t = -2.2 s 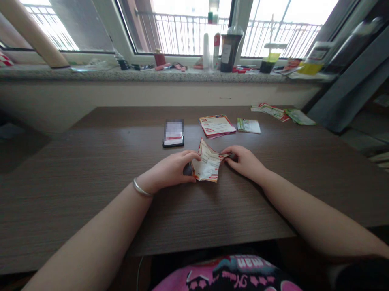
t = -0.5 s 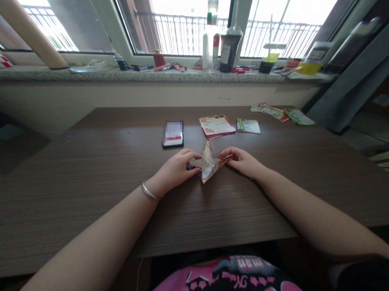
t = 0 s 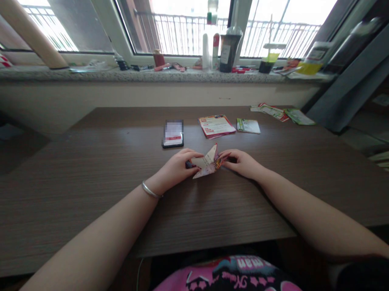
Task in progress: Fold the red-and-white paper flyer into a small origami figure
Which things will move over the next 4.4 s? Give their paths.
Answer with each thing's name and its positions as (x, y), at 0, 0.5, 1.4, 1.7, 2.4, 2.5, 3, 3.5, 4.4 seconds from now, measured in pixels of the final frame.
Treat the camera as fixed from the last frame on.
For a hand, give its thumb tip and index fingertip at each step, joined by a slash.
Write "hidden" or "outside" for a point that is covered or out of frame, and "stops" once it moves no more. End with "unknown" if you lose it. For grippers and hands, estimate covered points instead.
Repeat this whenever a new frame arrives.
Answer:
red-and-white folded paper flyer: (207, 162) (210, 151) (207, 150) (208, 152) (211, 149) (210, 149) (211, 153) stops
left hand: (198, 169)/(204, 158) (188, 145)/(190, 141) (205, 157)/(203, 155) (203, 158)/(201, 154) (202, 154)/(203, 150) (203, 156)/(203, 151) (202, 159)/(204, 155) (206, 163)/(209, 162) (213, 162)/(210, 157)
right hand: (221, 163)/(217, 160) (223, 155)/(223, 156) (220, 156)/(224, 152) (219, 157)/(224, 159) (220, 155)/(220, 155) (221, 154)/(221, 155) (220, 154)/(223, 157) (214, 161)/(215, 159) (212, 161)/(214, 157)

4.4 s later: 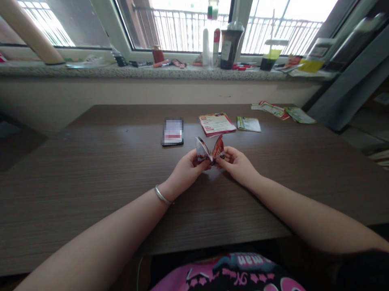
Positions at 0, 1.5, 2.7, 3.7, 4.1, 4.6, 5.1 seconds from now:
red-and-white folded paper flyer: (211, 154) (211, 155) (211, 154) (212, 162) stops
left hand: (214, 161)/(211, 156) (209, 167)/(213, 161) (211, 165)/(211, 157) (210, 160)/(207, 159) (212, 162)/(209, 161) (212, 162)/(211, 164) (209, 164)/(210, 165)
right hand: (213, 160)/(215, 156) (212, 164)/(213, 162) (215, 155)/(215, 155) (214, 161)/(216, 161) (217, 160)/(217, 160) (217, 164)/(217, 163) (215, 165)/(215, 164)

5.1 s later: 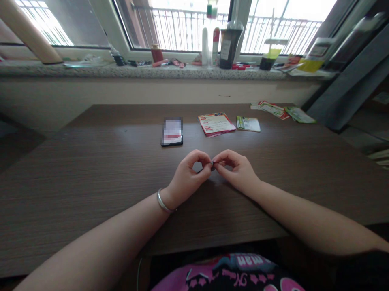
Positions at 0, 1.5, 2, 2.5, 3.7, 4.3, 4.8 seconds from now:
red-and-white folded paper flyer: (213, 166) (211, 164) (212, 161) (211, 165) (211, 162) (218, 155) (219, 156)
left hand: (209, 165)/(209, 166) (210, 162)/(213, 158) (211, 166)/(214, 150) (209, 165)/(211, 156) (211, 172)/(211, 154) (212, 178)/(217, 167) (212, 178)/(218, 167)
right hand: (214, 166)/(214, 165) (212, 165)/(213, 162) (214, 161)/(217, 155) (213, 163)/(212, 159) (213, 165)/(211, 158) (213, 161)/(216, 146) (214, 153)/(220, 142)

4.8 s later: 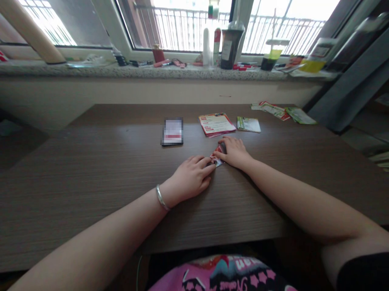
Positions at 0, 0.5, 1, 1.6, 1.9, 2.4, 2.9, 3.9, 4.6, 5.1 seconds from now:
red-and-white folded paper flyer: (218, 156) (218, 156) (215, 158) (209, 159) (209, 161) (205, 164) stops
left hand: (211, 178)/(218, 167) (210, 178)/(218, 167) (210, 180)/(218, 169) (201, 173)/(208, 165) (201, 174)/(206, 168) (197, 165)/(200, 163) (198, 165)/(198, 164) (196, 166)/(191, 165) (197, 166)/(196, 167) (191, 166)/(190, 167)
right hand: (214, 153)/(219, 142) (217, 144)/(222, 144) (215, 153)/(216, 148) (214, 160)/(214, 151) (211, 164)/(210, 157) (211, 171)/(205, 161) (212, 160)/(212, 161) (211, 165)/(208, 159) (208, 166)/(207, 165) (217, 165)/(216, 164)

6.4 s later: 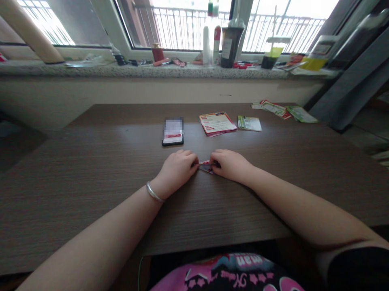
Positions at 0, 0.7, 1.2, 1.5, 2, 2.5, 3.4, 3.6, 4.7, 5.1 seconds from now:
left hand: (198, 165)/(195, 166) (195, 166)/(203, 160) (202, 166)/(204, 165) (201, 164)/(203, 164) (200, 165)/(200, 166) (201, 168)/(200, 165) (195, 167)/(201, 168) (200, 172)/(203, 170) (200, 172)/(205, 168) (199, 165)/(196, 156)
right hand: (212, 167)/(213, 166) (216, 162)/(218, 163) (210, 163)/(213, 162) (210, 159)/(212, 155) (211, 165)/(210, 164) (211, 167)/(210, 165) (220, 167)/(211, 168) (222, 170)/(212, 169) (210, 162)/(206, 157) (207, 169)/(208, 161)

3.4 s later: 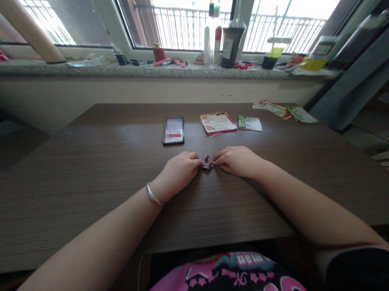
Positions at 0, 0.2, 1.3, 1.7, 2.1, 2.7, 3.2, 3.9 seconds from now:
red-and-white folded paper flyer: (207, 162) (208, 163) (206, 161) (203, 162) (206, 161) (209, 156) (213, 152) (213, 155)
left hand: (196, 166)/(202, 167) (201, 171)/(204, 169) (201, 171)/(206, 167) (200, 164)/(197, 155) (201, 166)/(202, 154) (205, 167)/(208, 161) (207, 176)/(212, 163) (207, 177)/(215, 162)
right hand: (221, 166)/(212, 168) (223, 169)/(213, 169) (211, 161)/(207, 156) (208, 168)/(209, 160) (206, 172)/(205, 153) (209, 162)/(209, 149) (208, 156)/(212, 144) (213, 146)/(219, 141)

